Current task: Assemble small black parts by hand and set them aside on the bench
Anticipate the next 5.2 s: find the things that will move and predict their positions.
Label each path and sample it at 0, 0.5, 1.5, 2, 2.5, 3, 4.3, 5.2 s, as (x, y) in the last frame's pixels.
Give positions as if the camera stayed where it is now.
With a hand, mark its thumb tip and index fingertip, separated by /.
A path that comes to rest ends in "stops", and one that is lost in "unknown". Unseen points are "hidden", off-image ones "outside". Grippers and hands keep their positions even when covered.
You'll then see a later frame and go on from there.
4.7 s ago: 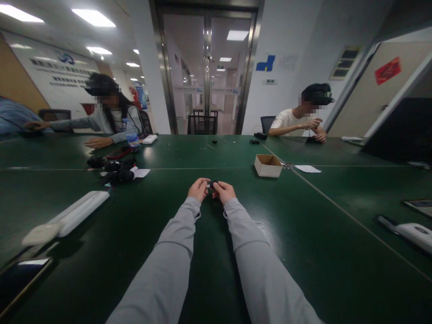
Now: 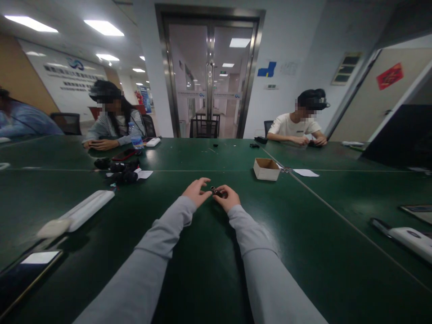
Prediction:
small black part with metal end: (218, 192) (211, 186) (212, 188) stops
left hand: (211, 194)/(211, 182) (209, 183)/(206, 182) (208, 187)/(210, 183) (207, 185)/(210, 183) (207, 185)/(209, 186) (207, 183)/(207, 190) (206, 183)/(209, 183) (208, 184)/(211, 187)
right hand: (214, 196)/(216, 192) (212, 185)/(219, 183) (213, 185)/(216, 186) stops

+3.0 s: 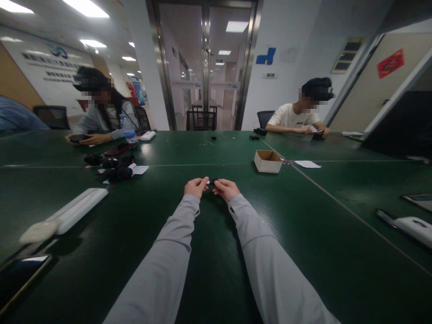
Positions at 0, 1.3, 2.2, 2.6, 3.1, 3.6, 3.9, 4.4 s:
left hand: (208, 177)/(208, 184) (206, 177)/(209, 177) (209, 178)/(212, 181) (207, 177)/(207, 190) (205, 176)/(206, 192) (203, 176)/(206, 193) (205, 176)/(206, 194) (208, 180)/(208, 183)

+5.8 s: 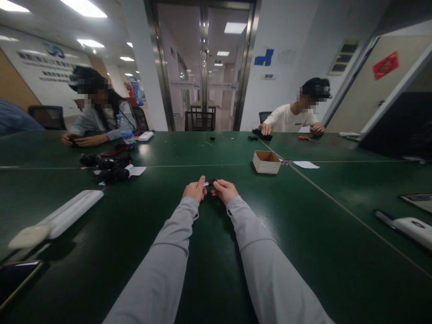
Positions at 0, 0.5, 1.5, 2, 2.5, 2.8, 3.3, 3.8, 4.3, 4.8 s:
left hand: (204, 176)/(206, 192) (208, 181)/(208, 184) (207, 178)/(205, 193) (205, 178)/(205, 194) (208, 181)/(207, 188) (209, 184)/(208, 181) (209, 182)/(208, 180) (208, 185)/(209, 177) (208, 181)/(207, 183) (208, 183)/(207, 178)

